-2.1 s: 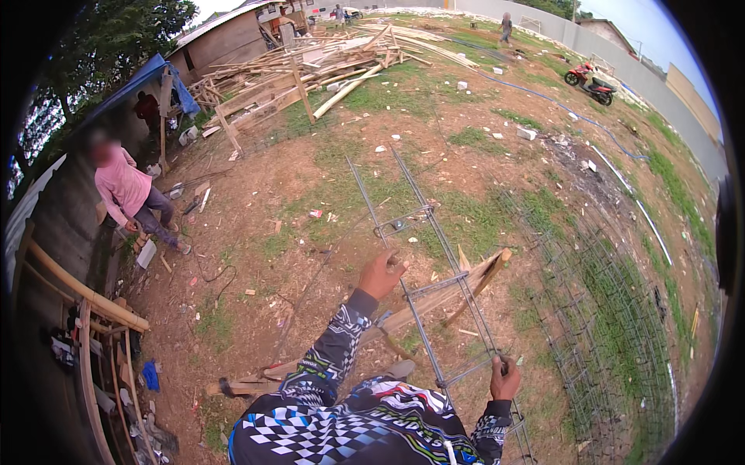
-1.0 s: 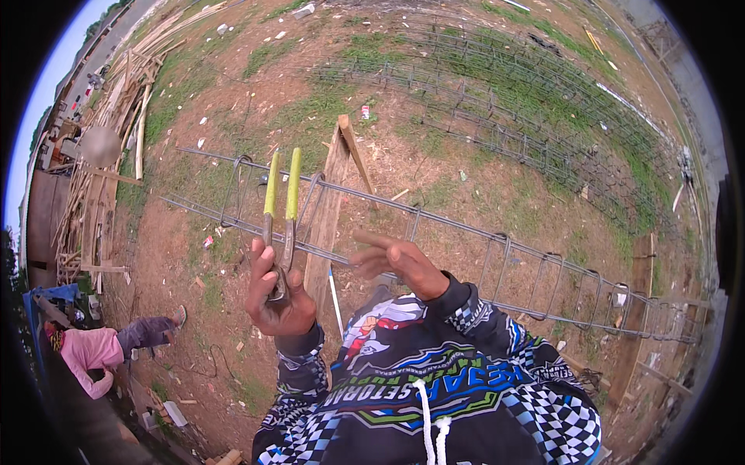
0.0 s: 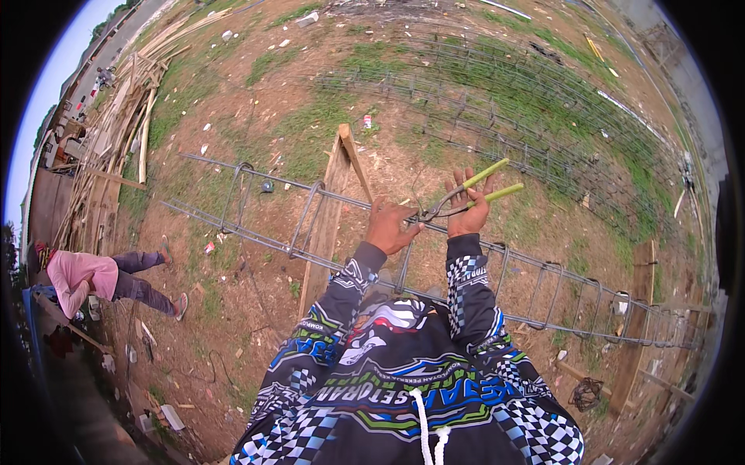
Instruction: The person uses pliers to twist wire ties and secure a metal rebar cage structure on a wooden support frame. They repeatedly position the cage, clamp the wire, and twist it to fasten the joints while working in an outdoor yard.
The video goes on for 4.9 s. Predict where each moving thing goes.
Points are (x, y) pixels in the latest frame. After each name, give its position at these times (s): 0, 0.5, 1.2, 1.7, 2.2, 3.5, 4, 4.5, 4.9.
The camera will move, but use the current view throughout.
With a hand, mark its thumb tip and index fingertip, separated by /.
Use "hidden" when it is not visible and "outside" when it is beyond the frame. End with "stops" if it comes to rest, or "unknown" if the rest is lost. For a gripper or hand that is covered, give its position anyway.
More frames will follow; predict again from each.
pliers with yellow-green handles: (466, 195) (465, 183) (467, 151) (474, 153) (444, 188) (467, 153) (470, 226) (480, 165) (482, 235)
left hand: (422, 228)/(414, 212) (429, 189)/(429, 178) (491, 161)/(462, 131) (504, 150)/(482, 158) (457, 179)/(418, 109) (498, 150)/(474, 161) (493, 259)/(464, 246) (498, 163)/(477, 160) (502, 249)/(484, 241)
right hand: (469, 194)/(491, 175) (474, 166)/(462, 169) (451, 164)/(447, 159) (421, 179)/(441, 164) (445, 167)/(440, 168) (422, 194)/(439, 181) (426, 206)/(448, 184) (436, 215)/(455, 197) (440, 232)/(457, 216)

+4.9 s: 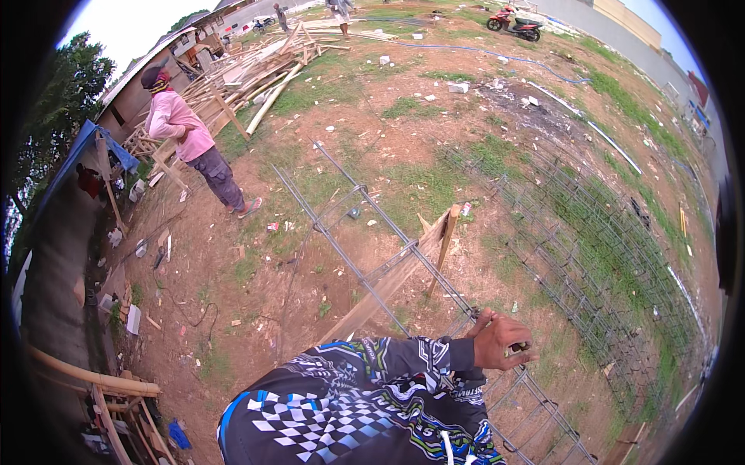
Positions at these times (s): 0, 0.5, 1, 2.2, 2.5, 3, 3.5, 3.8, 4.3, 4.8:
pliers with yellow-green handles: (517, 348) (528, 301) (525, 272) (532, 278) (532, 278) (524, 275) (523, 286) (530, 292) (490, 311) (507, 350)
left hand: (528, 364)/(518, 351) (539, 320)/(529, 311) (552, 281)/(530, 265) (551, 284)/(535, 277) (548, 289)/(532, 285) (543, 293)/(531, 269) (533, 306)/(536, 289) (526, 307)/(530, 281) (485, 296)/(488, 289) (428, 256)/(432, 246)
right hand: (485, 330)/(504, 325) (491, 299)/(499, 289) (475, 289)/(506, 281) (487, 286)/(503, 282) (489, 287)/(506, 278) (493, 281)/(506, 273) (483, 297)/(491, 288) (502, 291)/(506, 288) (458, 310)/(470, 301) (497, 348)/(504, 333)

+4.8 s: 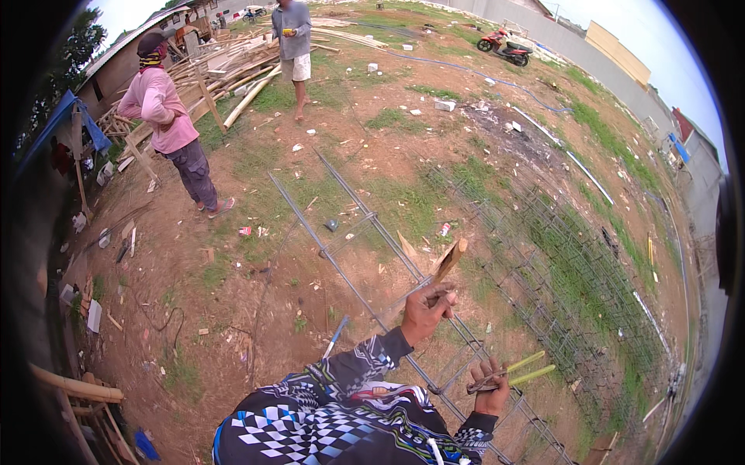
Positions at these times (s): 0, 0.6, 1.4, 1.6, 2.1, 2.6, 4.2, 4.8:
thin wire tie: hidden hidden hidden (440, 381) (417, 342) (391, 326) (412, 357) (427, 327)
left hand: (450, 296)/(451, 285) (414, 290)/(414, 288) (420, 366)/(419, 359) (433, 383)/(436, 377) (407, 342)/(412, 329) (382, 315)/(389, 313) (407, 344)/(409, 345) (418, 315)/(418, 319)
right hand: (499, 375)/(502, 361) (482, 388)/(499, 392) (461, 388)/(460, 389) (459, 378)/(435, 377) (436, 341)/(431, 345) (403, 336)/(398, 343) (413, 359)/(408, 360) (443, 345)/(455, 327)

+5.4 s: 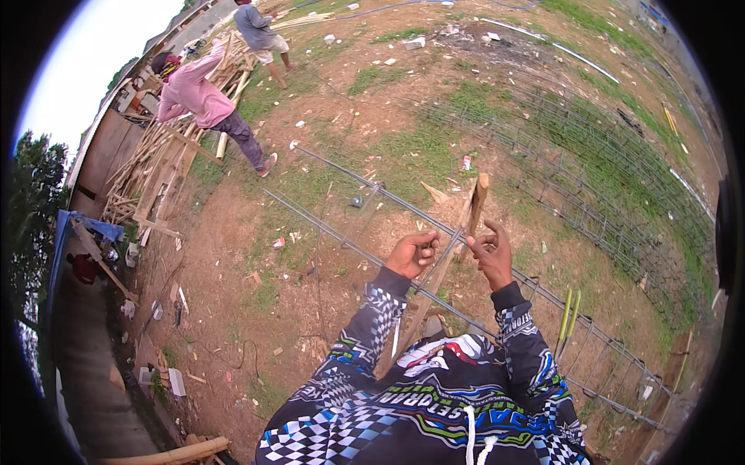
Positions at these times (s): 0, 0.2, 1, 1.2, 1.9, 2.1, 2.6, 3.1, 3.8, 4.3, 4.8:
thin wire tie: (448, 242) (448, 237) (448, 226) (459, 232) (467, 232) (479, 228) (470, 232) (465, 240) (457, 232) (468, 227) (453, 231)
left hand: (429, 233)/(433, 236) (429, 230)/(433, 233) (433, 216)/(428, 211) (452, 222)/(451, 216) (458, 226)/(456, 221) (463, 228)/(459, 223) (464, 231)/(457, 225) (465, 232)/(458, 225) (461, 242)/(458, 210) (467, 232)/(462, 216) (458, 230)/(457, 226)
right hand: (468, 242)/(482, 224) (477, 237)/(478, 228) (472, 217)/(469, 223) (469, 234)/(472, 230) (483, 216)/(480, 217) (488, 219)/(489, 228) (479, 229)/(487, 230) (456, 253)/(461, 242) (467, 237)/(467, 231) (472, 225)/(480, 225) (459, 232)/(458, 244)

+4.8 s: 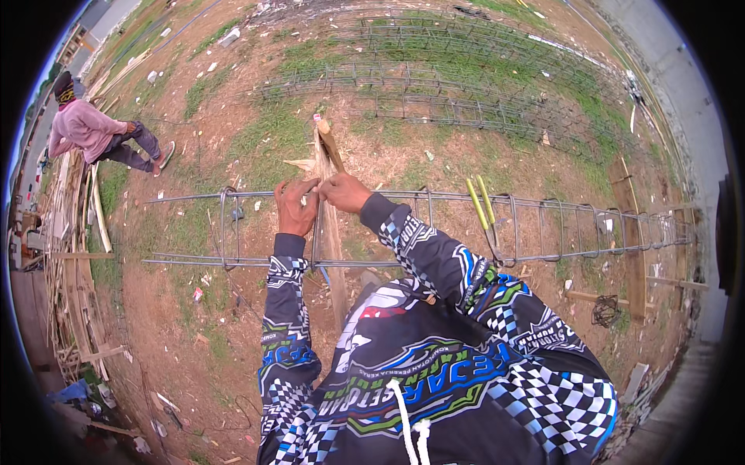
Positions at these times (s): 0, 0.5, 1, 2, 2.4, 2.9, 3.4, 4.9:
pliers with yellow-green handles: (484, 215) (488, 212) (389, 142) (334, 123) (300, 151) (314, 111) (289, 236) (291, 167)
left hand: (322, 186)/(320, 183) (326, 179)/(318, 188) (322, 195)/(312, 175) (305, 152)/(274, 131) (321, 102)/(319, 117) (342, 97)/(327, 114) (288, 225)/(292, 219) (316, 121)/(312, 134)
right hand: (321, 187)/(330, 199) (486, 227)/(497, 205) (381, 148)/(380, 121) (311, 125)/(321, 125) (289, 160)/(294, 140) (299, 168)/(306, 160) (286, 214)/(294, 201) (295, 182)/(291, 150)

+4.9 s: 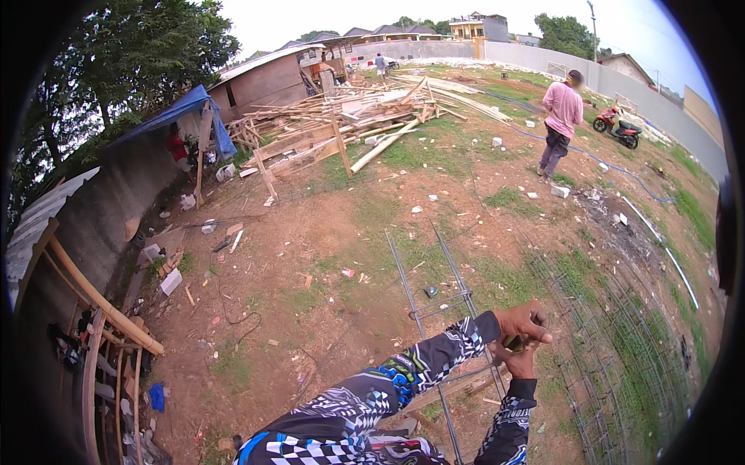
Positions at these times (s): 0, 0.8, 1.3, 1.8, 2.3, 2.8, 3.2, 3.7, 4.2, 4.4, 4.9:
pliers with yellow-green handles: (516, 339) (554, 322) (566, 328) (566, 329) (548, 362) outside outside outside outside hidden hidden
left hand: (552, 339)/(541, 340) (573, 326)/(558, 327) (578, 334)/(561, 330) (576, 330)/(557, 326) (531, 270)/(533, 298) (519, 407)/(515, 408) (474, 457)/(472, 448) (434, 441)/(428, 442) outside (289, 461)/(286, 459) (246, 447)/(242, 431)
right hand: (498, 343)/(519, 327) (524, 329)/(534, 325) (522, 325)/(537, 321) (517, 334)/(533, 333) (581, 344)/(566, 346) outside outside outside outside outside (252, 436)/(257, 439)

